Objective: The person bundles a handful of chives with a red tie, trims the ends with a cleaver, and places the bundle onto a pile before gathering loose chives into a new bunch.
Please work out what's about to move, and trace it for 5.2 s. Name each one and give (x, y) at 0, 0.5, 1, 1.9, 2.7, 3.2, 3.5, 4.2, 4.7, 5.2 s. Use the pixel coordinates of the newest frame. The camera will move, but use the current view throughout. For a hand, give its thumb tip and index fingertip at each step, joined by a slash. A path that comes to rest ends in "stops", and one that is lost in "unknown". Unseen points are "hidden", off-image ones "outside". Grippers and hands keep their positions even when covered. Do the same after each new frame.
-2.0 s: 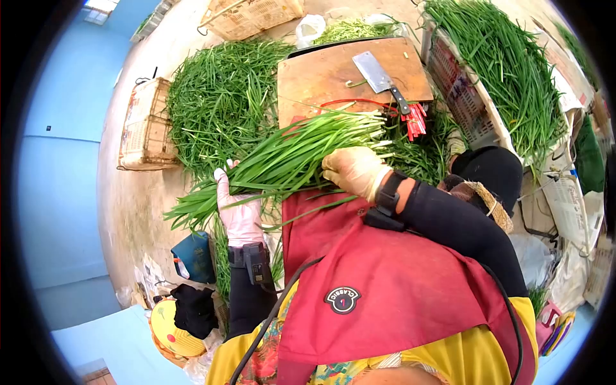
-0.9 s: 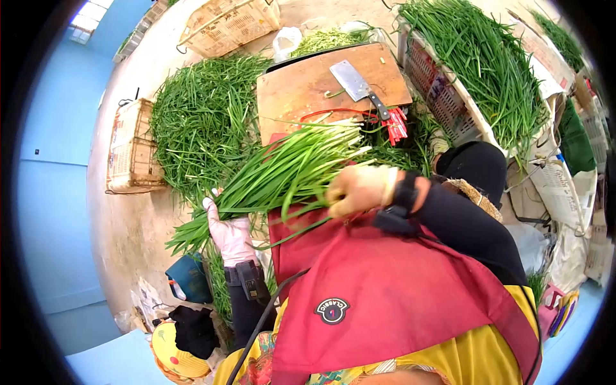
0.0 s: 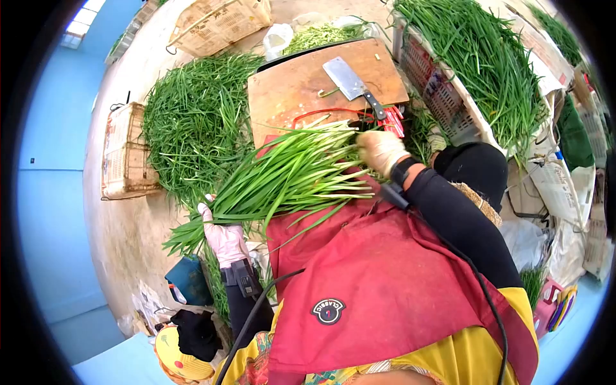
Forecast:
left hand: (202, 204)/(207, 194) (203, 204)/(207, 193) (203, 206)/(207, 197) (203, 208)/(207, 197) (201, 212)/(208, 203) (205, 210)/(210, 199) (206, 207)/(212, 199) (201, 205)/(208, 196) (199, 209)/(205, 201) (208, 216)/(216, 202)
right hand: (366, 148)/(364, 146) (330, 156)/(344, 151) (375, 131)/(379, 132) (349, 161)/(353, 153) (332, 178)/(333, 173) (390, 150)/(395, 145) (351, 148)/(347, 134) (377, 129)/(377, 113) (388, 136)/(391, 132) (372, 155)/(365, 155)

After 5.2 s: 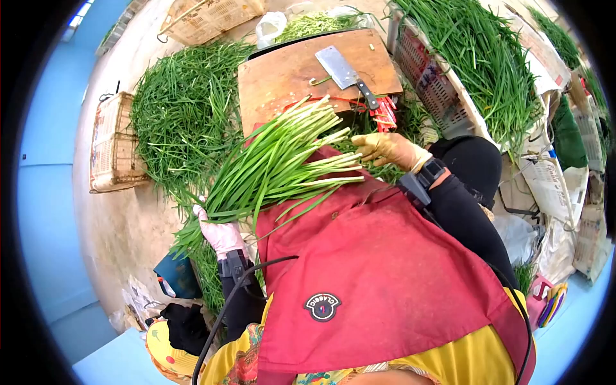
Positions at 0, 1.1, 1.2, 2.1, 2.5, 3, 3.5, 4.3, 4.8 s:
bunch of green chives: (264, 170) (252, 192) (256, 190) (302, 211) (316, 201) (333, 203) (330, 201) (325, 191) (343, 193)
left hand: (195, 206)/(203, 192) (183, 239)/(187, 220) (191, 248)/(193, 233) (204, 204)/(209, 189) (324, 173)/(317, 147) (334, 171)/(350, 133) (320, 159)/(346, 162) (323, 171)/(339, 167) (338, 192)/(353, 173)
right hand: (364, 144)/(357, 144) (335, 163)/(330, 175) (336, 162)/(328, 173) (357, 119)/(326, 123) (361, 117)/(330, 111) (376, 137)/(342, 100) (383, 118)/(363, 80) (386, 110)/(367, 96) (397, 112)/(393, 107)

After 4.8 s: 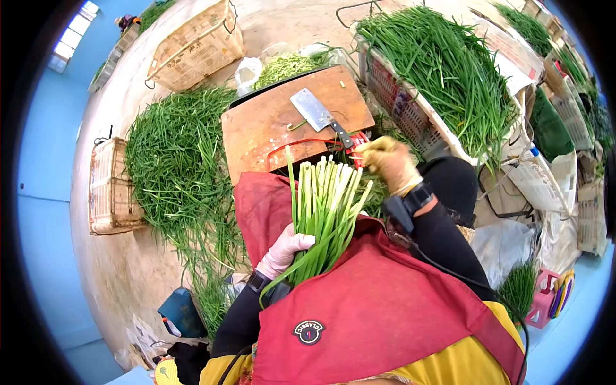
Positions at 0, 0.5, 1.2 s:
left hand: (312, 236)/(327, 216) (306, 235)/(322, 216) (300, 229)/(317, 214)
right hand: (362, 153)/(359, 148) (374, 141)/(366, 134) (390, 153)/(383, 145)

